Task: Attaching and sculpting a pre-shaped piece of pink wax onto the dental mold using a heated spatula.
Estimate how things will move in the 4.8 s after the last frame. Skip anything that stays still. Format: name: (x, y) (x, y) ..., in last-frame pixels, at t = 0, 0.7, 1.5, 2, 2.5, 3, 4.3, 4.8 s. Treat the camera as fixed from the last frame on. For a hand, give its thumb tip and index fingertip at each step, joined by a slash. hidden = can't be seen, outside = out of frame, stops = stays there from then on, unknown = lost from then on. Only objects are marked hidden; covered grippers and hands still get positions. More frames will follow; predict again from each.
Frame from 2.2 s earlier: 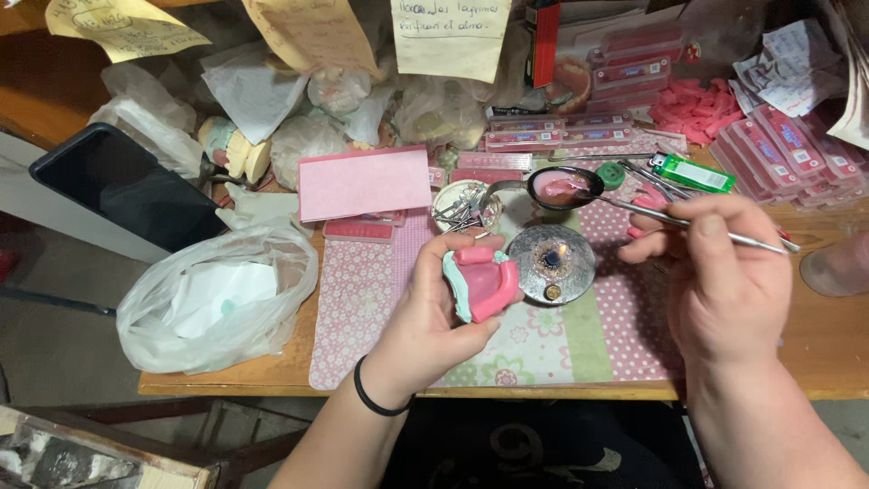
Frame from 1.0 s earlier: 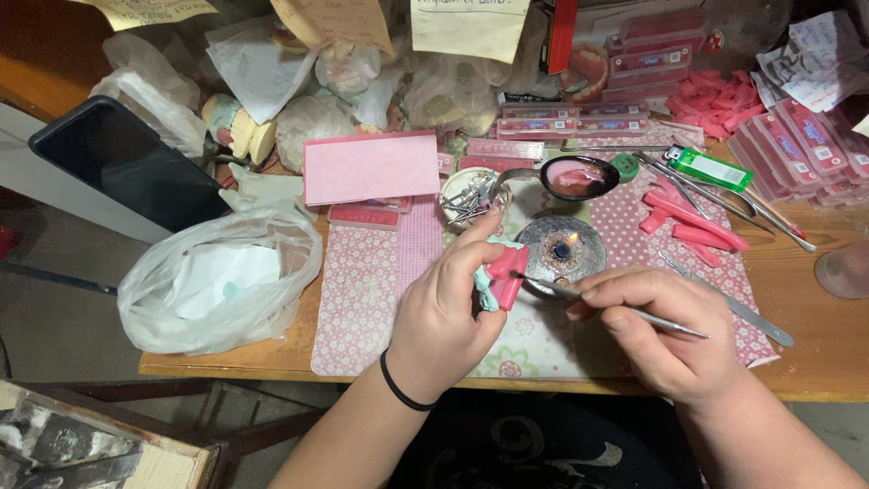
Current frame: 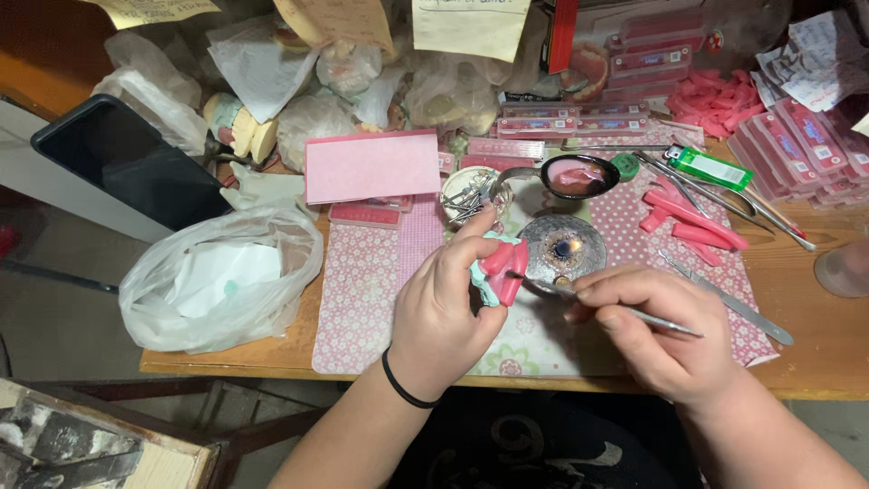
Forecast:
green dental mold with pink wax rim: (500, 270) (501, 270) (492, 270) (488, 270) (493, 277) (493, 276) (486, 267) (473, 251)
long metal wax spatula: (606, 304) (602, 307) (717, 214) (714, 220) (610, 284) (608, 293) (698, 227) (705, 273)
left hand: (491, 288)/(490, 247) (493, 294)/(492, 248) (496, 304)/(480, 237) (489, 307)/(480, 222) (482, 317)/(490, 232) (485, 315)/(490, 233) (514, 301)/(477, 234) (498, 301)/(466, 227)
right hand: (606, 314)/(587, 299) (601, 323)/(585, 313) (723, 204)/(703, 202) (708, 212)/(689, 211) (615, 297)/(595, 286) (607, 309)/(592, 292) (706, 225)/(695, 219) (700, 308)/(688, 247)

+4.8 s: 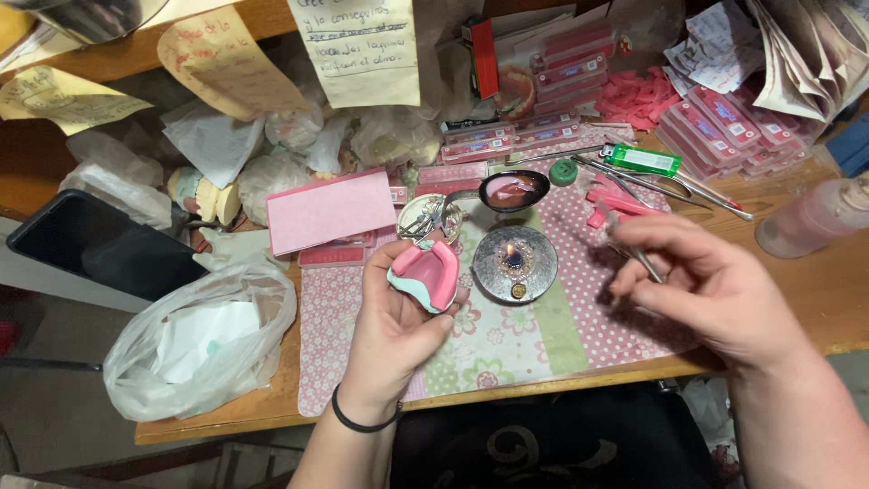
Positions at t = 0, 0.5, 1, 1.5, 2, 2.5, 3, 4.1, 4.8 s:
green dental mold with pink wax rim: (424, 274) (425, 279) (429, 288) (422, 293) (421, 296) (422, 299) (424, 304) (433, 308) (432, 305)
long metal wax spatula: (642, 258) (617, 280) stops
flat steel scalpel: hidden hidden (675, 273) (670, 252) (476, 310) (466, 312) stops
left hand: (454, 317)/(414, 254) (455, 325)/(418, 246) (464, 336)/(420, 254) (428, 304)/(412, 255) (426, 295)/(413, 258) (425, 300)/(414, 264) (430, 306)/(417, 271) (441, 315)/(437, 272) (440, 311)/(435, 269)
right hand: (641, 292)/(623, 237) (624, 279)/(615, 268) (708, 293)/(691, 275) (689, 281)/(683, 250) (480, 327)/(477, 320) (449, 338)/(498, 323) (451, 339)/(501, 324) (460, 344)/(513, 327) (456, 341)/(503, 326)

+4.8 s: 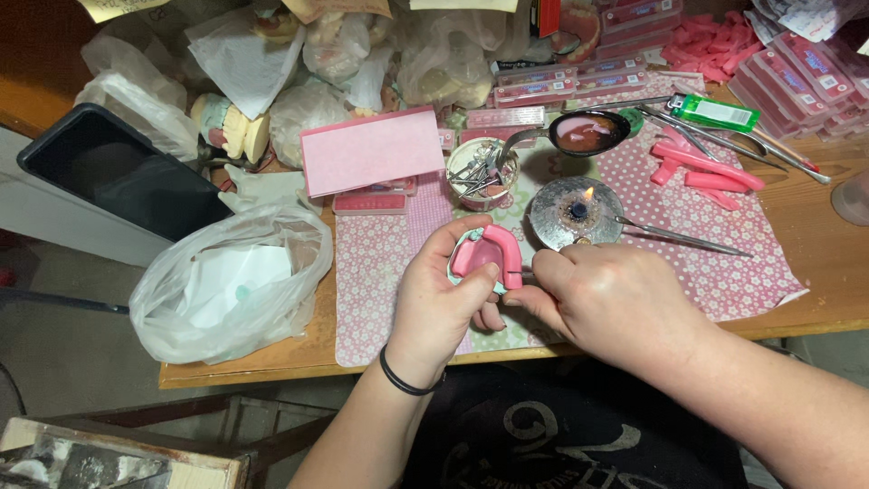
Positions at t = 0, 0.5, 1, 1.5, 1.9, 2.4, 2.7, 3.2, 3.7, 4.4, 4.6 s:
green dental mold with pink wax rim: (485, 259) (485, 260) (483, 256) (484, 252) (484, 253) (487, 253) (487, 252) (506, 251) (546, 288) (499, 258) (494, 263)
flat steel scalpel: (530, 270) (529, 279) (525, 277) (632, 219) (649, 118) (636, 121) (635, 126) (594, 273) (614, 266) (598, 289) (577, 293)
small pink wax offcut: (513, 281) (513, 283) (511, 282) (645, 204) (656, 107) (635, 119) (620, 129) stops
left hand: (495, 266)/(489, 222) (496, 265)/(491, 222) (493, 267)/(485, 218) (490, 258)/(482, 220) (496, 259)/(485, 220) (498, 259)/(487, 220) (498, 260)/(485, 220) (524, 295)/(488, 217) (559, 338)/(527, 259) (535, 287)/(482, 212) (532, 283)/(475, 219)
right hand: (510, 298)/(561, 286) (512, 296)/(556, 291) (519, 288)/(553, 295) (636, 225)/(675, 240) (650, 114)/(702, 138) (640, 124)/(689, 126) (648, 119)/(706, 126) (564, 296)/(561, 269) (579, 278)/(573, 274) (599, 307)/(600, 267) (582, 308)/(588, 297)

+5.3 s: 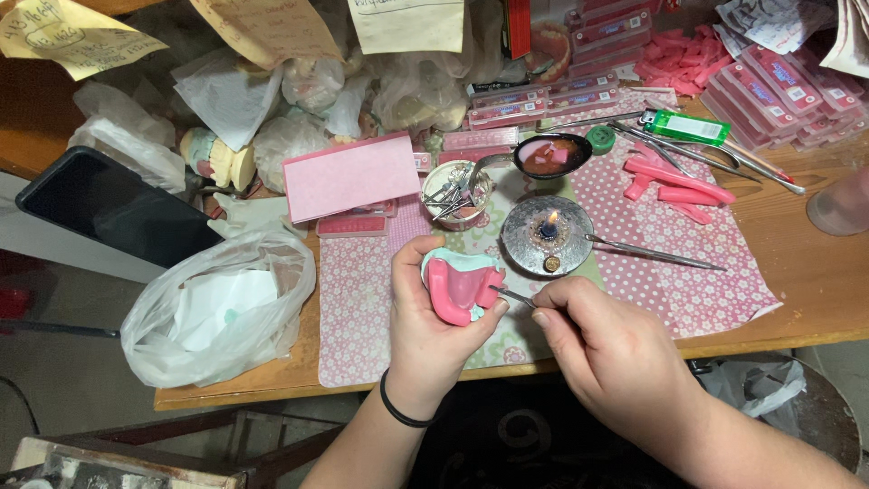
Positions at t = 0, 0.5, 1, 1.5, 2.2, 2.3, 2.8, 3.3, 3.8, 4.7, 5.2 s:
flat steel scalpel: (538, 306) (538, 304) (538, 300) (537, 298) (536, 295) (536, 295) (536, 293) (535, 290) (561, 281) (663, 141) (610, 108)
small pink wax offcut: hidden hidden hidden hidden hidden hidden (498, 279) (498, 278) (509, 275) (646, 161) (565, 151)
right hand: (543, 320)/(546, 313) (542, 316)/(545, 315) (541, 314)/(544, 313) (540, 312)/(543, 311) (538, 308)/(541, 306) (538, 308)/(541, 306) (536, 306)/(542, 305) (536, 304)/(540, 303) (565, 290)/(562, 284) (630, 183)/(642, 178) (585, 126)/(605, 150)

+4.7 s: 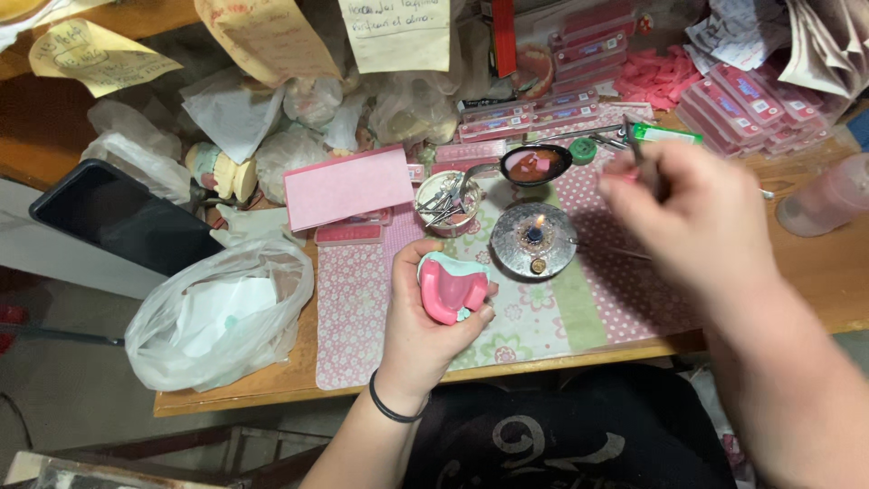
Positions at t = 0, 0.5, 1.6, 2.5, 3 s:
long metal wax spatula: (629, 253) (629, 253) (629, 253) (653, 235) (624, 248)
flat steel scalpel: (635, 149) (588, 121) (648, 228) (635, 223) (635, 223)
small pink wax offcut: (619, 167) (547, 159) stops
left hand: (490, 308)/(444, 252) (488, 306)/(442, 251) (481, 307)/(447, 249) (489, 315)/(461, 238) (492, 317)/(456, 238)
right hand: (608, 188)/(618, 184) (566, 138)/(585, 159) (646, 237)/(648, 229) (655, 251)/(642, 251) (637, 258)/(632, 252)

